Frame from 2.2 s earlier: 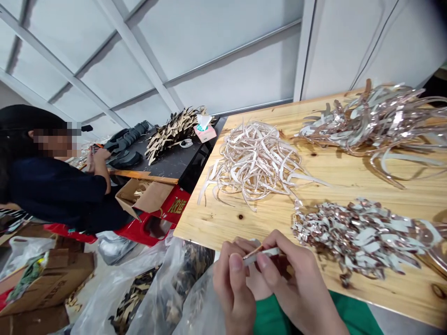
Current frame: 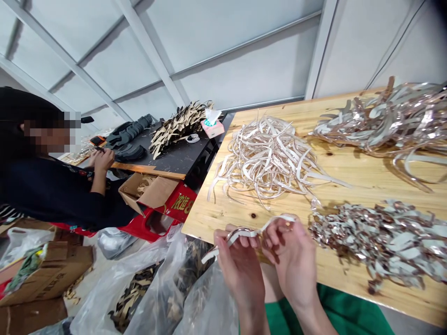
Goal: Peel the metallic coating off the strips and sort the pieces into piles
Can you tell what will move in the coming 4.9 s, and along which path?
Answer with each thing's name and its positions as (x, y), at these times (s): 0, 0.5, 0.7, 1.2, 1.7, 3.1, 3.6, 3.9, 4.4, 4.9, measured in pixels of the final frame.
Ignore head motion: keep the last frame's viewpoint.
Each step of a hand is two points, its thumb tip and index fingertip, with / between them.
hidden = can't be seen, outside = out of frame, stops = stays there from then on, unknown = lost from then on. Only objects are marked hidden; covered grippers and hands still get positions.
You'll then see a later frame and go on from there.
rose-gold and white strip: (244, 234) (244, 245) (246, 246) (260, 237) (275, 248) (232, 258) (239, 274) (228, 260) (260, 182) (274, 177)
peeled metallic coating piece: hidden hidden hidden hidden hidden (294, 230) (289, 247) hidden hidden hidden
left hand: (220, 237)/(236, 247) (259, 231)/(265, 244) (258, 234)/(266, 244) (253, 225)/(257, 249) (284, 251)/(284, 258) (241, 240)/(256, 258) (249, 247)/(261, 262) (234, 249)/(245, 271) (266, 167)/(254, 193) (263, 176)/(260, 195)
right hand: (288, 218)/(278, 233) (263, 240)/(271, 259) (268, 234)/(279, 258) (285, 220)/(292, 240) (310, 233)/(311, 258) (288, 237)/(278, 240) (270, 266)/(279, 266) unknown

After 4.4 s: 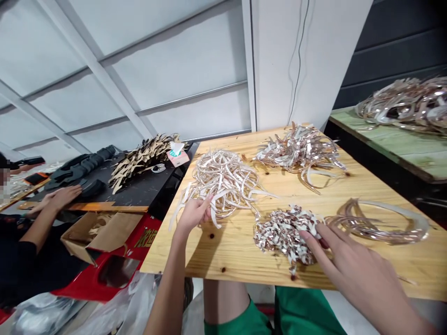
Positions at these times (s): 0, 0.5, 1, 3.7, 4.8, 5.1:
rose-gold and white strip: hidden hidden hidden (347, 289) (239, 277) (242, 274)
left hand: (215, 194)/(210, 216) (211, 202)/(211, 218) (298, 226)/(299, 235) (344, 288)/(357, 285) (249, 255)/(262, 250) (250, 253)/(258, 241)
right hand: (305, 237)/(313, 240) (327, 232)/(317, 206) (363, 252)/(369, 211) (366, 280)/(348, 284) (261, 251)/(256, 251) (258, 246)/(253, 241)

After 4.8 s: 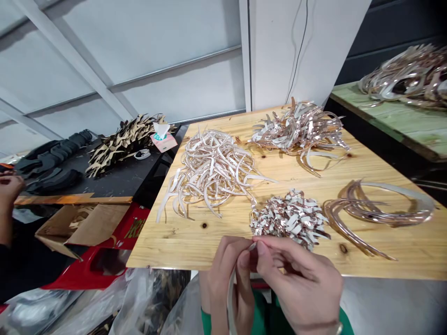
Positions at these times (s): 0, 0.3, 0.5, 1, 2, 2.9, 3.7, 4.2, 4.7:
rose-gold and white strip: (234, 279) (238, 273) (242, 271) (247, 281) (244, 258) (252, 269) (249, 256) (246, 260) (256, 255)
left hand: (246, 252)/(262, 245) (247, 248)/(256, 234) (246, 243)/(256, 232) (257, 249)/(267, 248) (244, 253)/(245, 267) (236, 255)/(247, 279) (220, 250)/(238, 274) (246, 249)/(260, 270) (246, 243)/(263, 266)
right hand: (260, 247)/(255, 247) (256, 240)/(251, 235) (261, 237)/(255, 244) (272, 250)/(274, 259) (251, 265)/(256, 285) (261, 268)/(265, 289) (279, 242)/(270, 260) (254, 253)/(266, 282) (272, 239)/(276, 271)

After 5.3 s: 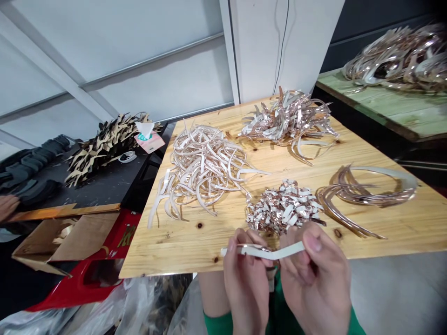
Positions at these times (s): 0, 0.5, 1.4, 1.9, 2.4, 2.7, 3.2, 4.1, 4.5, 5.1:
rose-gold and white strip: (260, 252) (257, 248) (243, 244) (222, 259) (220, 260) (234, 255) (236, 259) (225, 265) (225, 260) (224, 259)
left hand: (233, 234)/(254, 262) (258, 238)/(268, 260) (219, 236)/(225, 248) (204, 267)/(224, 278) unknown
right hand: (306, 231)/(309, 271) (302, 217)/(300, 254) (353, 245)/(322, 269) (239, 250)/(245, 274) (245, 249)/(254, 279) (255, 240)/(263, 271) (270, 232)/(276, 264) (245, 254)/(253, 274) (249, 248)/(255, 273) (264, 226)/(267, 255)

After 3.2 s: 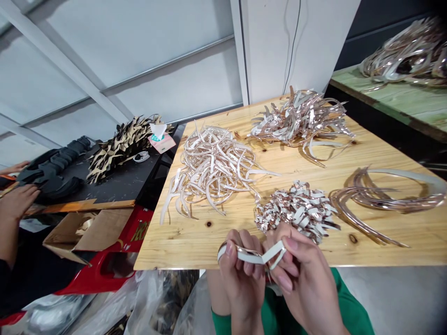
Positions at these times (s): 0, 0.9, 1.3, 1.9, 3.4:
rose-gold and white strip: (246, 256) (235, 262) (235, 257) (234, 256) (200, 253)
left hand: (232, 239)/(236, 266) (232, 268)/(241, 277) unknown
right hand: (281, 232)/(287, 264) (255, 252)/(263, 272) (259, 247)/(265, 271) (275, 226)/(277, 254) (277, 228)/(271, 244)

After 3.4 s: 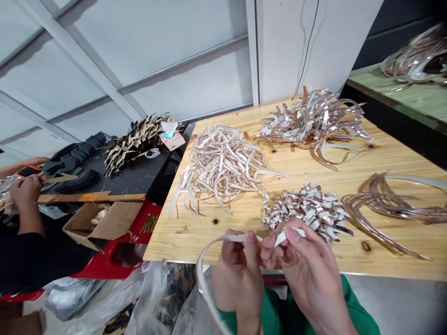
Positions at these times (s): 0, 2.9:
right hand: (286, 228)/(279, 243) (427, 185)/(411, 187)

